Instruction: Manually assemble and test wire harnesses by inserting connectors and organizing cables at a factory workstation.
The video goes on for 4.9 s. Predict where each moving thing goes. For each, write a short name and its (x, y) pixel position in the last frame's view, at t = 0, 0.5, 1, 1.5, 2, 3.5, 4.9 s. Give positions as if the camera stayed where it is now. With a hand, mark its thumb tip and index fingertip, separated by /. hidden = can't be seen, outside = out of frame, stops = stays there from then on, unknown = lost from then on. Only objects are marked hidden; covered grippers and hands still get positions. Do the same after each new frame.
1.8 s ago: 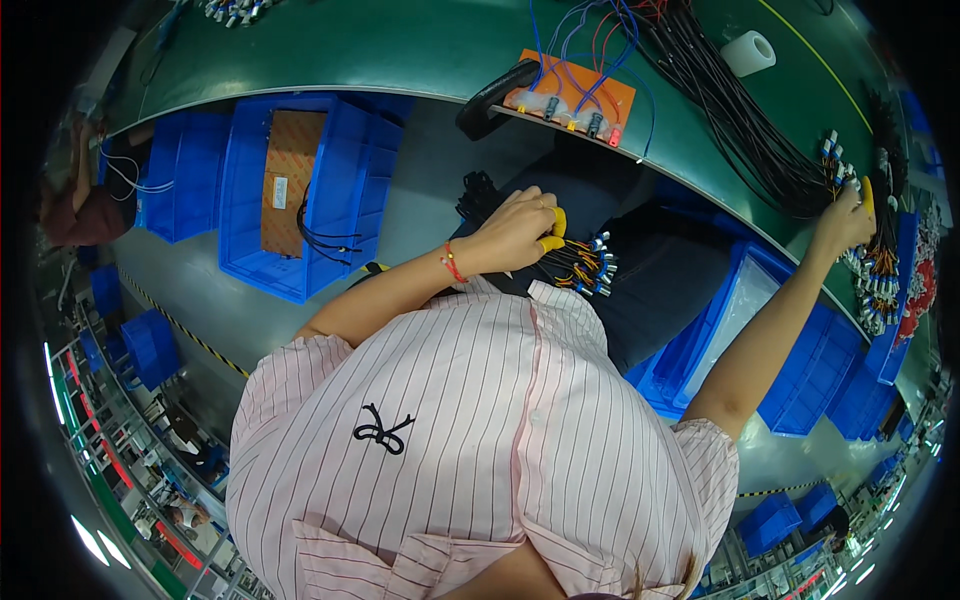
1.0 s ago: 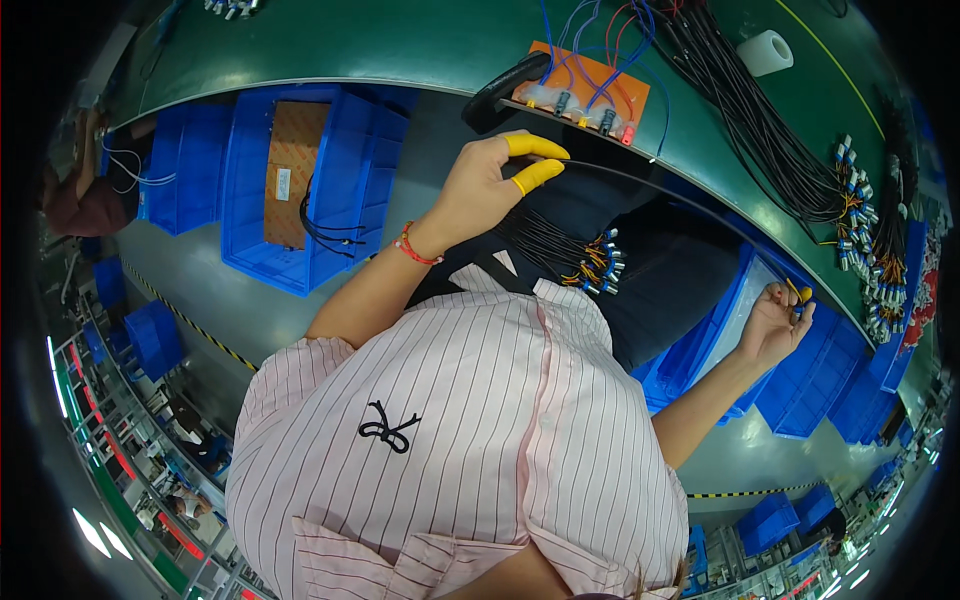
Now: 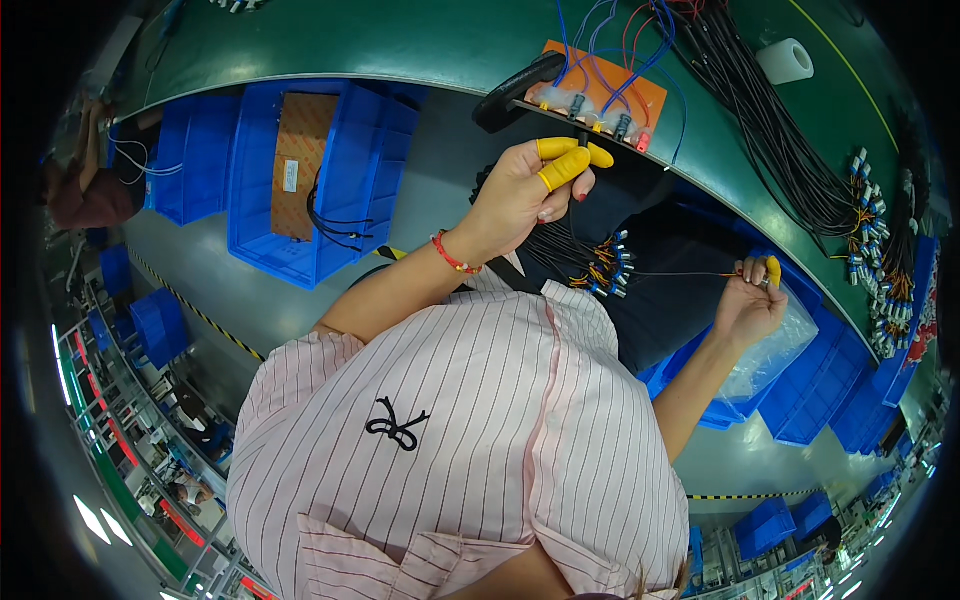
black cable with connector: (630, 273) (630, 267) (627, 278) (623, 283) (630, 280) (749, 176) hidden
left hand: (576, 156)/(603, 162) (590, 156)/(598, 159) (587, 149)/(598, 148) (578, 134)/(603, 136) (589, 141)/(609, 163) (568, 248)/(578, 231) (558, 161)/(575, 145)
right hand: (773, 290)/(768, 269) (772, 284)/(764, 265) (771, 283)/(763, 259) (768, 282)/(760, 258) (771, 298)/(765, 294) (893, 254)/(893, 227) (814, 325)/(808, 319)

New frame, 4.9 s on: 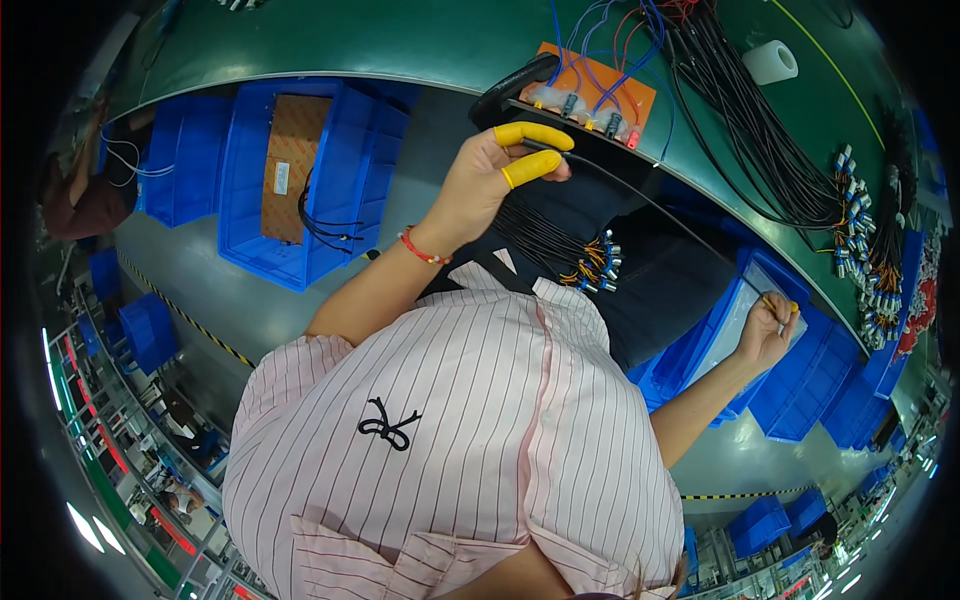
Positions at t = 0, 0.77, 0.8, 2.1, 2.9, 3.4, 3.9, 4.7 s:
black cable with connector: (667, 214) (626, 266) (626, 266) (623, 257) (676, 280) (751, 205) (725, 179) hidden
left hand: (549, 159)/(565, 144) (561, 152)/(590, 155) (561, 153)/(589, 155) (573, 130)/(594, 147) (637, 168)/(656, 189) (675, 134)/(693, 111) (554, 243)/(565, 226) (588, 245)/(590, 238)
right hand: (802, 317)/(795, 312) (775, 294)/(768, 294) (774, 293)/(767, 293) (766, 279)/(759, 279) (813, 334)/(809, 329) (867, 319)/(875, 296) (880, 249)/(877, 220) (625, 241)/(625, 214)

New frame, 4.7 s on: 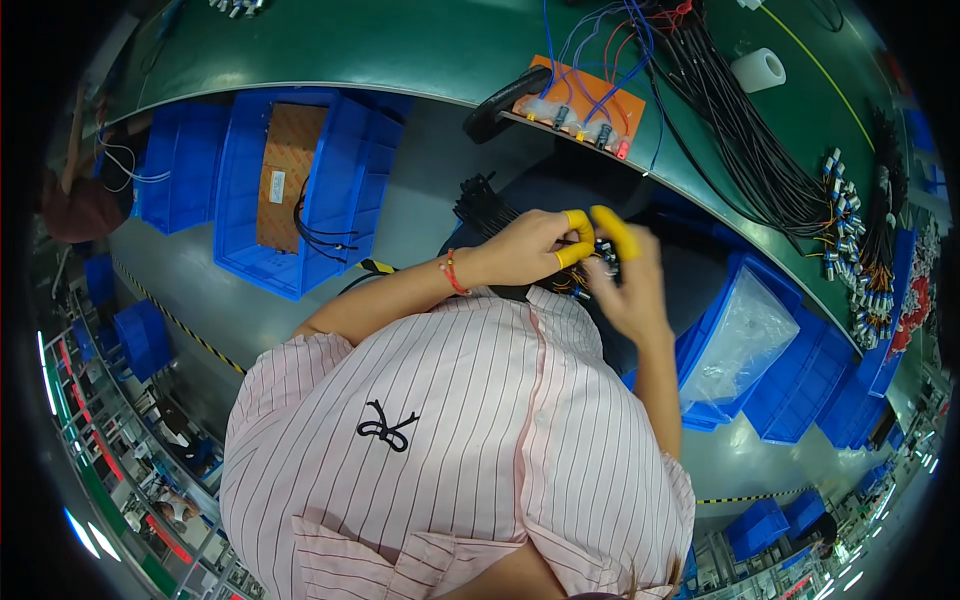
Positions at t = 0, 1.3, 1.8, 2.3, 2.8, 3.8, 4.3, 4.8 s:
black cable with connector: (543, 247) (624, 277) (616, 266) (613, 271) (612, 269) (672, 289) (723, 193) (717, 184)
left hand: (581, 253)/(583, 246) (567, 170)/(592, 170) (565, 159)/(589, 161) (562, 155)/(587, 161) (563, 142)/(589, 152) (633, 175)/(650, 196) (646, 187)/(664, 164) (559, 258)/(569, 242)
right hand: (617, 249)/(617, 223) (769, 303)/(765, 304) (760, 281)/(755, 266) (760, 282)/(754, 260) (761, 282)/(754, 267) (817, 342)/(816, 336) (864, 309)/(868, 289) (867, 254)/(867, 228)

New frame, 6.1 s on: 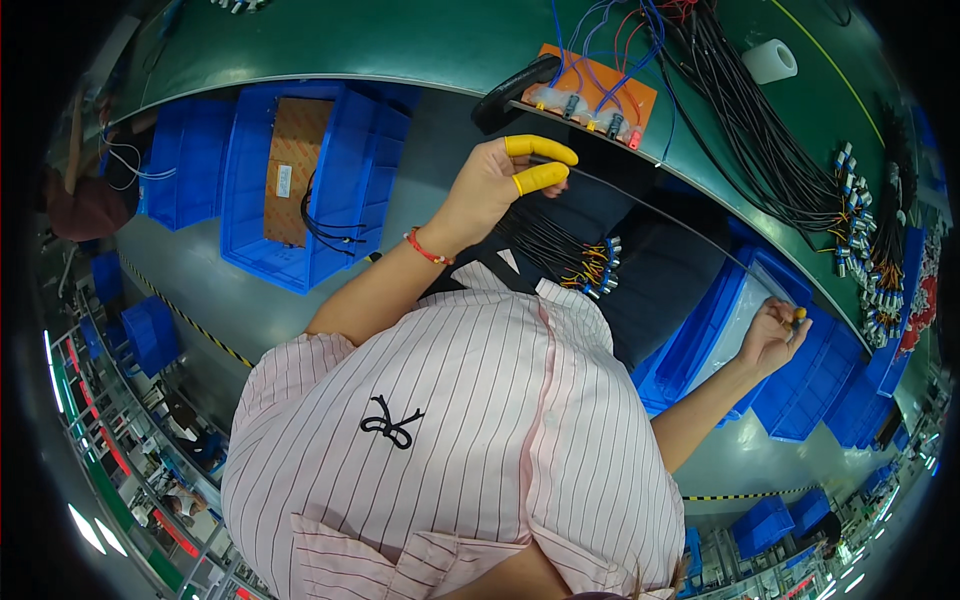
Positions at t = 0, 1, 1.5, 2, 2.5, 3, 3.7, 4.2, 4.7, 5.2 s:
black cable with connector: (667, 216) (620, 247) (620, 259) (619, 265) (632, 261) (675, 280) (724, 177) (717, 166) hidden hidden
black cable with connector: hidden hidden hidden hidden hidden hidden hidden hidden (584, 207) (655, 220)
left hand: (555, 167)/(571, 157) (576, 150)/(596, 161) (566, 144)/(590, 157) (572, 144)/(596, 149) (583, 137)/(600, 155) (624, 210)/(632, 234) (597, 205)/(617, 199) (572, 248)/(582, 237) (586, 213)/(590, 204) (541, 149)/(563, 138)
right hand: (806, 318)/(804, 305) (761, 282)/(756, 284) (760, 279)/(754, 273) (759, 273)/(753, 270) (766, 294)/(761, 294) (799, 323)/(797, 319) (871, 272)/(869, 261) (863, 198)/(865, 181) (676, 253)/(672, 238) (780, 307)/(776, 291)

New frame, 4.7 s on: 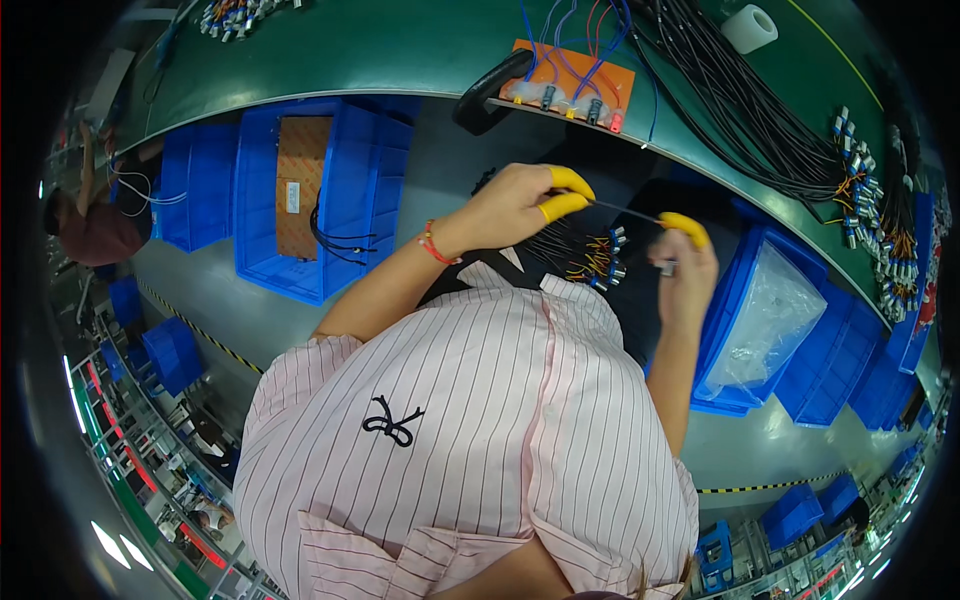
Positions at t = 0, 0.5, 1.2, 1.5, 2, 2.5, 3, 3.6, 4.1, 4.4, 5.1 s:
black cable with connector: (578, 198) (652, 204) (619, 258) (620, 258) (617, 269) (617, 268) (617, 267) (643, 280) (755, 176) (720, 161) (713, 146)
left hand: (578, 204)/(582, 195) (523, 144)/(545, 131) (558, 148)/(584, 153) (561, 147)/(579, 148) (549, 144)/(570, 147) (553, 139)/(574, 141) (555, 126)/(580, 135) (589, 201)/(597, 228) (682, 66)/(696, 39) (633, 150)/(662, 126) (575, 234)/(582, 226)
right hand: (677, 237)/(672, 222) (792, 285)/(787, 270) (772, 264)/(765, 261) (771, 264)/(762, 255) (771, 261)/(760, 236) (769, 258)/(758, 230) (766, 263)/(759, 252) (774, 273)/(769, 273) (869, 301)/(871, 287) (881, 266)/(883, 245) (867, 165)/(859, 141)

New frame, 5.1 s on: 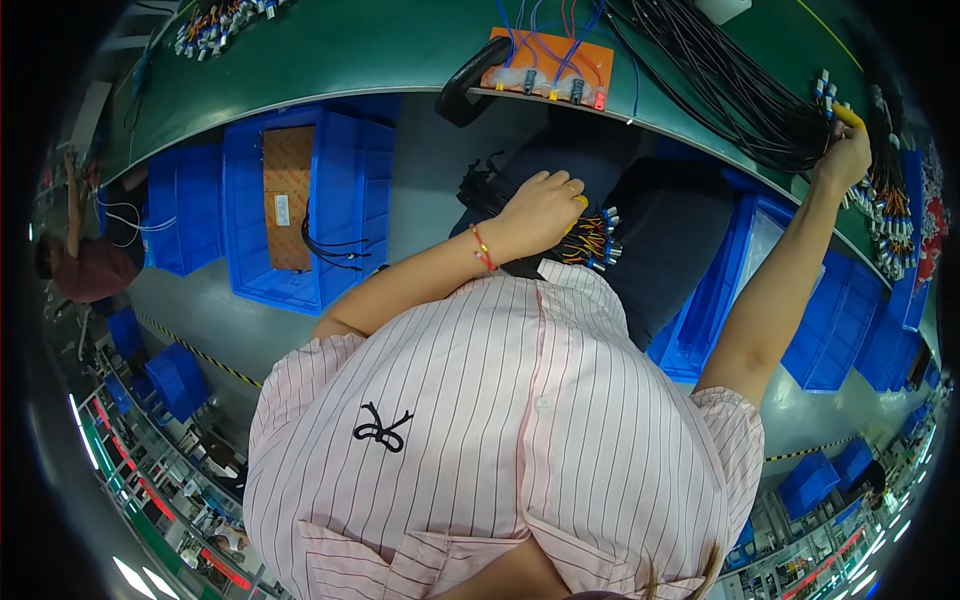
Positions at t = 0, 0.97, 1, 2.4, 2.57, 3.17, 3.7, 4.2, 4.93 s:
black cable with connector: hidden (643, 177) (645, 179) (609, 225) (610, 232) (613, 242) (608, 237) (618, 235) (676, 219)
left hand: (568, 218)/(574, 210) (513, 152)/(523, 136) (516, 148)/(527, 134) (539, 122)/(566, 124) (540, 122)/(568, 123) (535, 119)/(560, 120) (536, 112)/(562, 112) (547, 98)/(577, 120) (571, 80)/(611, 94)
right hand: (852, 127)/(842, 104) (806, 248)/(797, 233) (806, 251)/(799, 236) (774, 238)/(764, 236) (776, 235)/(767, 234) (773, 235)/(762, 221) (768, 225)/(757, 216) (775, 246)/(769, 249) (833, 264)/(830, 257)

